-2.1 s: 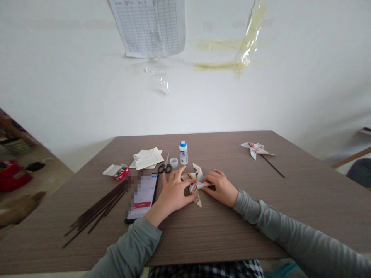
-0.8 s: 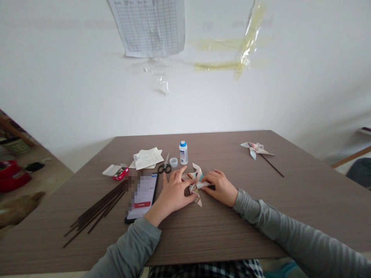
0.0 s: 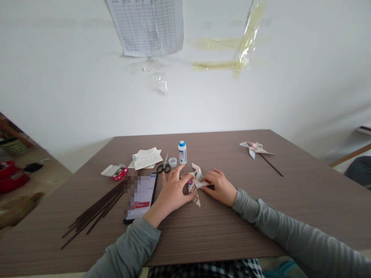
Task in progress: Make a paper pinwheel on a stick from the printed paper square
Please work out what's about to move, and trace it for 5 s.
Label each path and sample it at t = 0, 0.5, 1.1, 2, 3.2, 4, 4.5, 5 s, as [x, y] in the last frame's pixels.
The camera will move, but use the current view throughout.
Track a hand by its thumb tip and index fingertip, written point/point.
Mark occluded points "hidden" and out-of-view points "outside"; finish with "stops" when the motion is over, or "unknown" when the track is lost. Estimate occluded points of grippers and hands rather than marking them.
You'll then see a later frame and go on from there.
left hand: [192, 193]/[193, 181] [192, 193]/[195, 183] [192, 193]/[194, 184] [192, 193]/[196, 184] [190, 192]/[187, 179] [184, 192]/[186, 187] [180, 190]/[187, 186] [140, 172]/[142, 173]
right hand: [200, 187]/[199, 185] [200, 186]/[198, 185] [200, 187]/[198, 185] [200, 186]/[198, 185] [200, 187]/[199, 185] [202, 184]/[199, 183] [205, 183]/[200, 183] [211, 173]/[207, 172]

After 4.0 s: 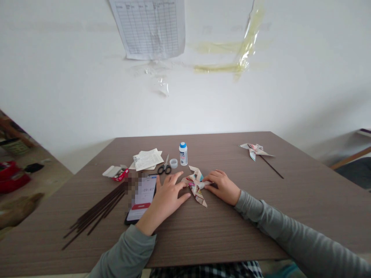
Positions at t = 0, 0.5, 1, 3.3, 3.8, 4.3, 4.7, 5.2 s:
left hand: [185, 194]/[188, 188] [182, 192]/[189, 187] [142, 173]/[144, 174] [131, 170]/[127, 173] [124, 169]/[126, 172] [122, 168]/[124, 171] [122, 168]/[126, 173] [124, 167]/[128, 173]
right hand: [203, 185]/[201, 184] [207, 185]/[201, 184] [212, 175]/[209, 174] [212, 177]/[210, 180] stops

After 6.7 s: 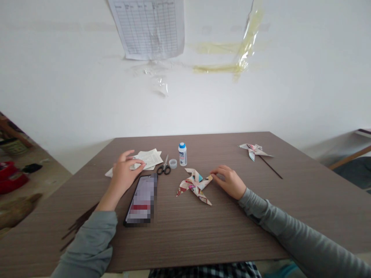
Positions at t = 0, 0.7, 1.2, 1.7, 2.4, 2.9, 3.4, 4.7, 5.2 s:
small metal pin: [144, 163] [194, 181] [197, 182] [191, 179] hidden hidden hidden hidden hidden
left hand: [141, 163]/[142, 167] [190, 181]/[193, 183] [192, 182]/[195, 185] [189, 180]/[191, 183] [184, 179]/[187, 180] [188, 182]/[187, 185] [189, 178]/[189, 178] [193, 179]/[194, 180] [195, 180]/[196, 183]
right hand: [211, 174]/[208, 176] [203, 180]/[199, 182] [197, 183]/[194, 183] [197, 183]/[196, 186] [199, 182]/[199, 185] stops

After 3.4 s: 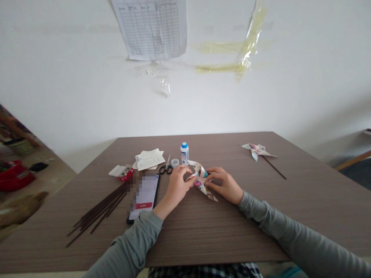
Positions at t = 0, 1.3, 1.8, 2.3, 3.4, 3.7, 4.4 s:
left hand: [191, 177]/[192, 177] [196, 178]/[197, 179] [198, 179]/[198, 182] [197, 184]/[199, 182] [199, 185]/[198, 186] stops
right hand: [204, 184]/[204, 184] [203, 182]/[202, 183] [203, 181]/[203, 183] [204, 181]/[204, 181] [204, 184]/[201, 170] stops

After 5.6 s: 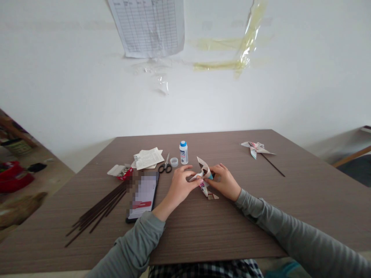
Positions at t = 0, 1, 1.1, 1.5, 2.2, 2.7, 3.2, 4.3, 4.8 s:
left hand: [199, 180]/[199, 178] [195, 177]/[194, 179] [195, 177]/[195, 178] [197, 178]/[196, 180] [189, 177]/[189, 181] [190, 177]/[189, 179] [190, 184]/[187, 180] [185, 192]/[183, 180] [147, 177]/[150, 180]
right hand: [204, 179]/[203, 175] [205, 181]/[205, 181] [205, 182]/[205, 182] [205, 184]/[204, 183] [205, 183]/[200, 171] [206, 183]/[200, 171] [215, 172]/[210, 170] [218, 175]/[211, 170] [218, 175]/[211, 170]

